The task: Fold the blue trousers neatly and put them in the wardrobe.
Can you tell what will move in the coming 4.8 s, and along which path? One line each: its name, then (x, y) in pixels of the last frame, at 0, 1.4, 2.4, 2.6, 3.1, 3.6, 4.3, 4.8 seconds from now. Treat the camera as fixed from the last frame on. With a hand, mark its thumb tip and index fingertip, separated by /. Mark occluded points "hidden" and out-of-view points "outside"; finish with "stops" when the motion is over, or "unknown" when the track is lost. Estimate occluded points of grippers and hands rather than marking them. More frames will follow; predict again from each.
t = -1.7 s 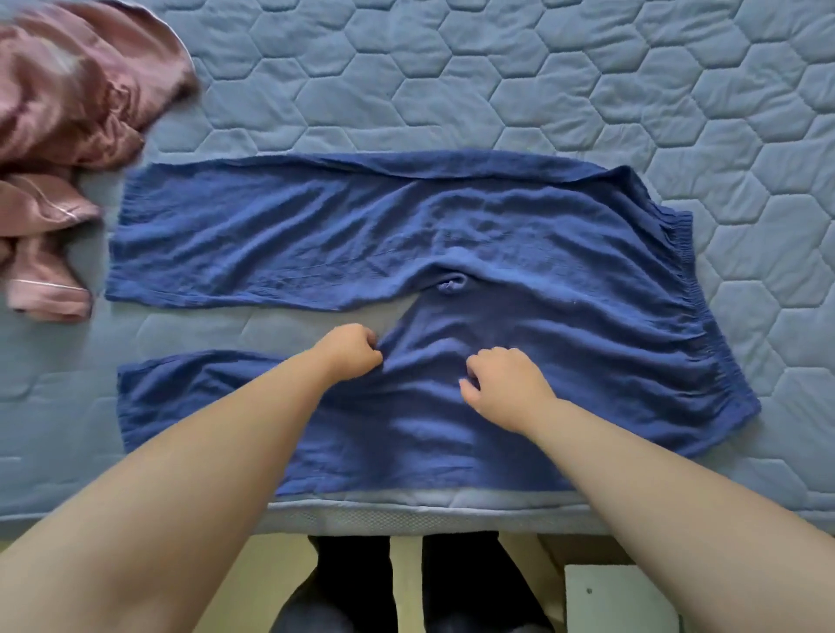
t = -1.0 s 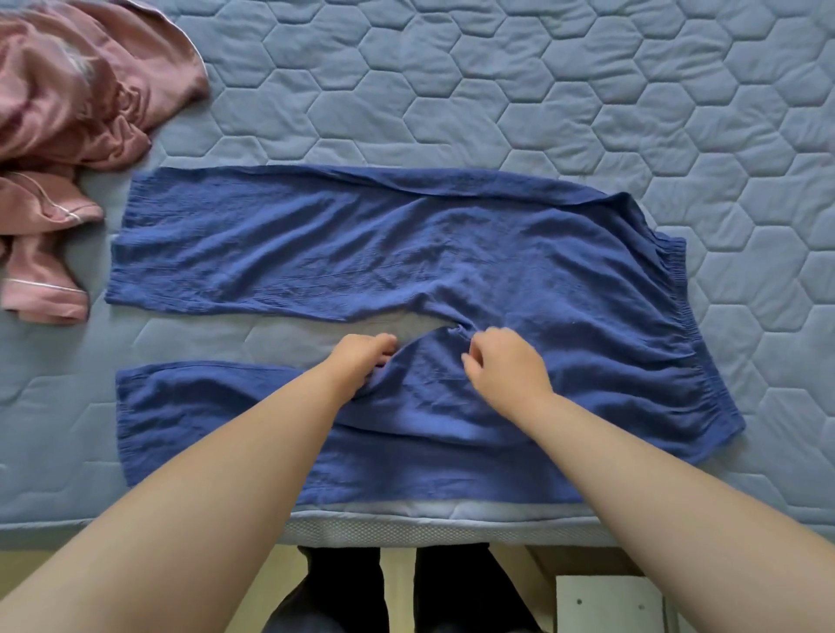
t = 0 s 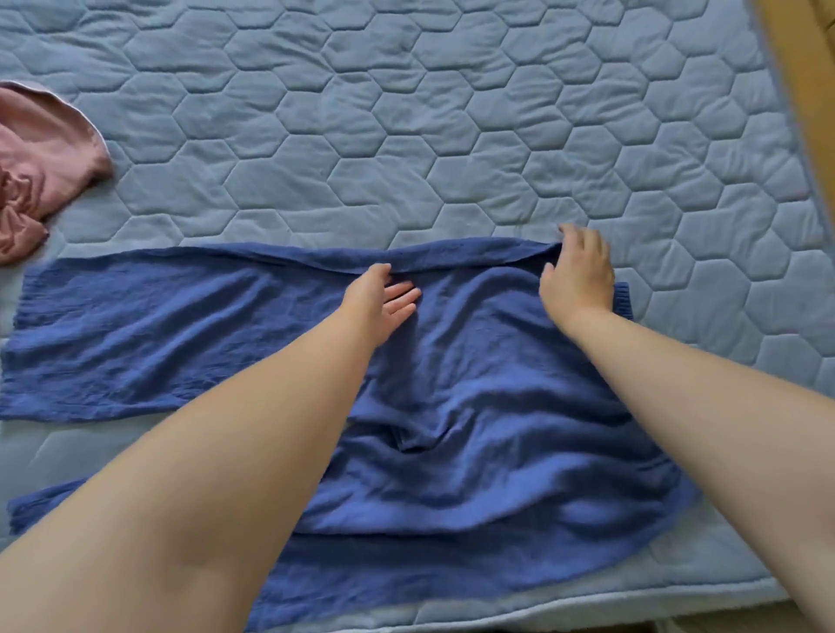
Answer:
blue trousers: (417, 405) (466, 386) (378, 384) (369, 369) (353, 381) (307, 408) (349, 393) (396, 394)
left hand: (394, 272)/(398, 279) (530, 269)/(535, 227) (238, 456)/(233, 459) (202, 444)/(199, 445) (84, 519)/(54, 517) (26, 574)/(21, 591) (318, 539)/(338, 475) (545, 566)/(537, 483)
right hand: (552, 263)/(563, 228) (590, 262)/(594, 241) (409, 423)/(394, 395) (415, 391)/(408, 375) (270, 440)/(277, 434) (225, 491)/(224, 444) (430, 530)/(426, 475) (638, 543)/(614, 490)

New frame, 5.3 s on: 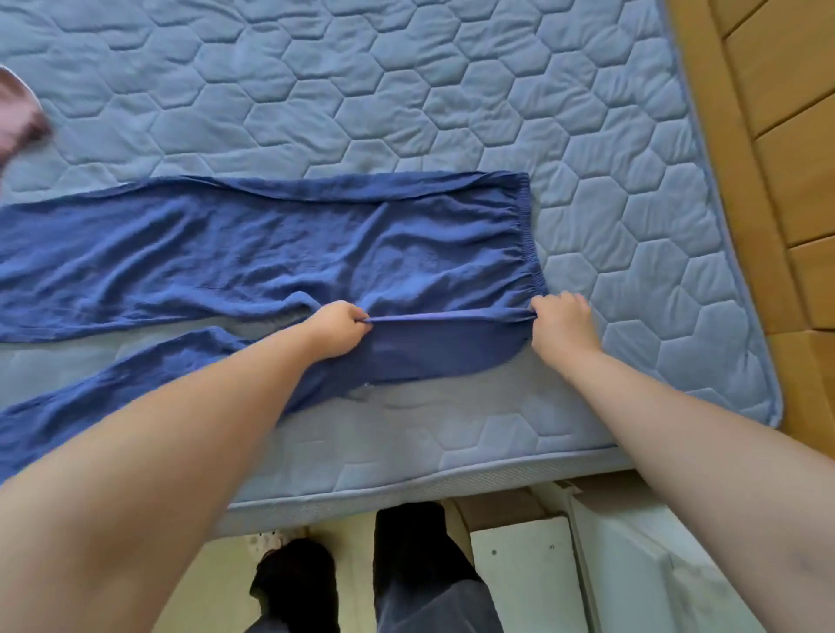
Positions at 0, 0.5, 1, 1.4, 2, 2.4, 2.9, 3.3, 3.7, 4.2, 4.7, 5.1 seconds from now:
blue trousers: (300, 281) (267, 242) (300, 255) (320, 285) (333, 280) (333, 281) (355, 269) (334, 278) (250, 278) (248, 252) (231, 265) (213, 266)
left hand: (365, 324)/(361, 342) (386, 227)/(390, 170) (435, 287)/(438, 282) (477, 327)/(478, 331) (460, 285)/(468, 249) (476, 295)/(489, 249) (362, 316)/(361, 273) (181, 378)/(173, 378) (13, 355)/(47, 358) (32, 197)/(47, 188) (27, 269)/(35, 286) (24, 294)/(20, 294)
right hand: (552, 326)/(545, 323) (505, 177)/(544, 181) (532, 233)/(529, 227) (529, 247)/(544, 223) (557, 231)/(563, 247) (575, 234)/(581, 236) (455, 281)/(456, 236) (248, 333)/(270, 332) (211, 306)/(218, 311) (171, 189)/(190, 211) (140, 324)/(156, 291) (187, 333)/(159, 321)

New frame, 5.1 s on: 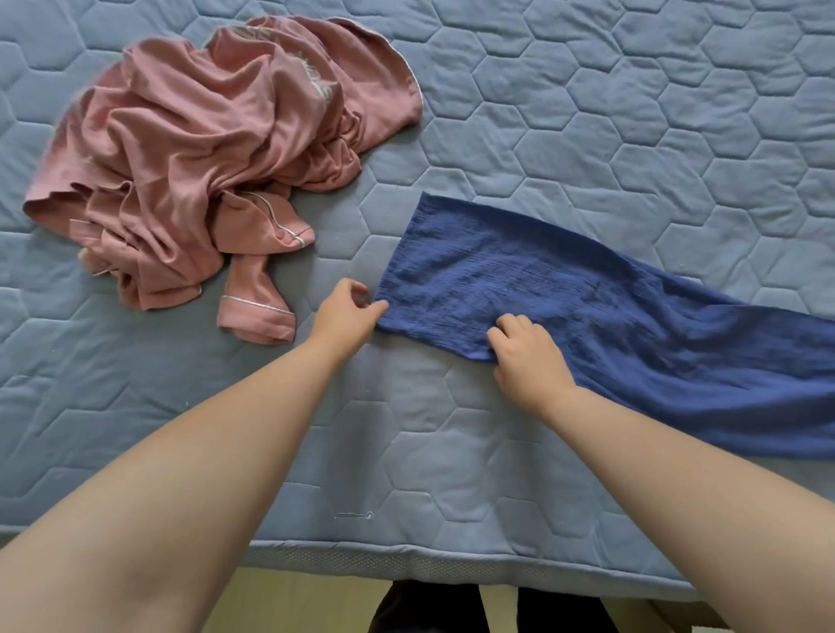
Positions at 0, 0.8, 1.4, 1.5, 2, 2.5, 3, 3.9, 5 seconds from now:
blue trousers: (613, 333) (672, 344) (762, 372) (712, 359) (642, 350) (616, 351) (624, 352) (632, 362) (668, 361)
left hand: (383, 302)/(366, 297) (456, 277)/(447, 292) (513, 269)/(514, 281) (436, 261)/(426, 269) (412, 294)/(393, 294) (399, 318)/(395, 312) (396, 320)/(399, 315) (594, 295)/(605, 272) outside
right hand: (525, 380)/(507, 363) (545, 360)/(544, 338) (704, 398)/(697, 386) (670, 393)/(660, 379) (500, 342)/(505, 304) (492, 375)/(484, 308) (546, 378)/(534, 382) (728, 316)/(729, 298) outside

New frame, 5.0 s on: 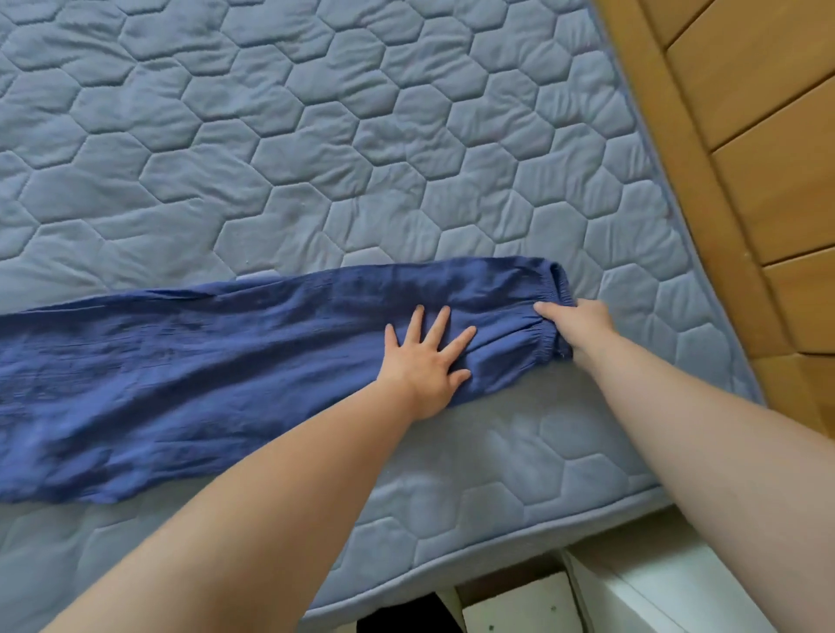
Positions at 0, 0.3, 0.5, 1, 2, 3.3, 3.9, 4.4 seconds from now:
blue trousers: (280, 365) (311, 368) (260, 377) (228, 376) (153, 378) (158, 391) (151, 401) (155, 393)
left hand: (467, 366)/(470, 323) (532, 355)/(531, 310) (458, 320)/(463, 316) (356, 339)/(340, 302) (192, 383)/(157, 353) (223, 440)/(229, 438) (210, 458)/(205, 456) (218, 439)/(199, 384)
right hand: (535, 302)/(545, 310) (617, 286)/(615, 295) (515, 287)/(527, 293) (455, 318)/(470, 325) (320, 355)/(346, 341) (342, 464)/(334, 465) (355, 409)/(361, 410) (302, 322)/(333, 358)

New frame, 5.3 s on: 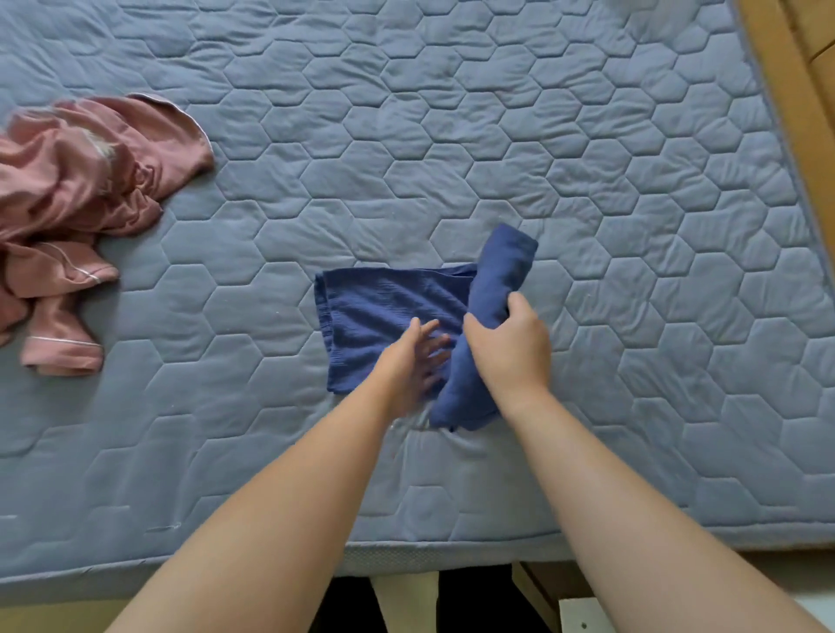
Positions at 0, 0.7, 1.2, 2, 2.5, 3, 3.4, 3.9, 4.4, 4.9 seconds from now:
blue trousers: (437, 333) (372, 331) (378, 346) (379, 349) (374, 347) (379, 355) (374, 354) (359, 344) (372, 347) (365, 341)
left hand: (418, 317)/(441, 322) (304, 368)/(292, 337) (303, 438)/(307, 433) (328, 291)/(319, 291) (344, 327)/(333, 334) (342, 399)/(323, 389) (353, 451)/(339, 414) (304, 407)/(319, 407) (351, 444)/(328, 416) (318, 391)/(325, 404)
right hand: (470, 311)/(490, 309) (409, 383)/(425, 354) (438, 443)/(428, 443) (431, 285)/(431, 304) (393, 332)/(406, 340) (506, 395)/(507, 385) (404, 452)/(405, 403) (417, 371)/(407, 382) (387, 440)/(392, 390) (386, 383)/(394, 399)

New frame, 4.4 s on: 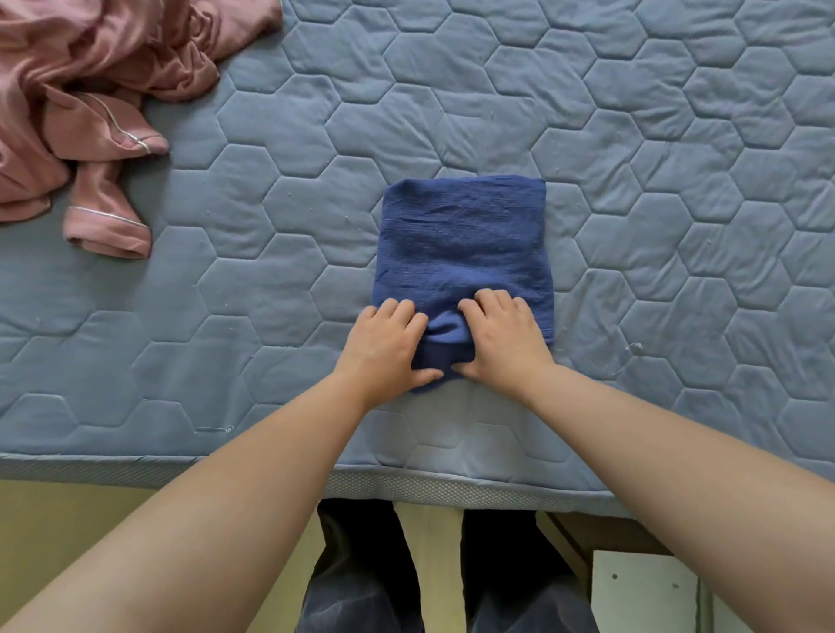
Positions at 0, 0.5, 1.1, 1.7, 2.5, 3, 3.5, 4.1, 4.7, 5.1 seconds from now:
blue trousers: (462, 271) (462, 261) (463, 267) (461, 263) (518, 355) (497, 324) (499, 307) (495, 321) (489, 296) (493, 325)
left hand: (428, 373)/(406, 340) (403, 310)/(408, 325) (430, 358)/(432, 317) (408, 325)/(421, 286) (425, 271)/(425, 271) (452, 272)/(412, 217) (454, 239)/(442, 236) (457, 269)/(427, 280) (421, 241)/(418, 222) (439, 355)/(444, 360)
right hand: (463, 374)/(476, 322) (479, 311)/(486, 331) (492, 361)/(482, 312) (515, 335)/(497, 290) (567, 271)/(564, 279) (520, 275)/(525, 248) (552, 236)/(556, 234) (499, 269)/(523, 257) (524, 235)/(523, 225) (553, 327)/(549, 336)

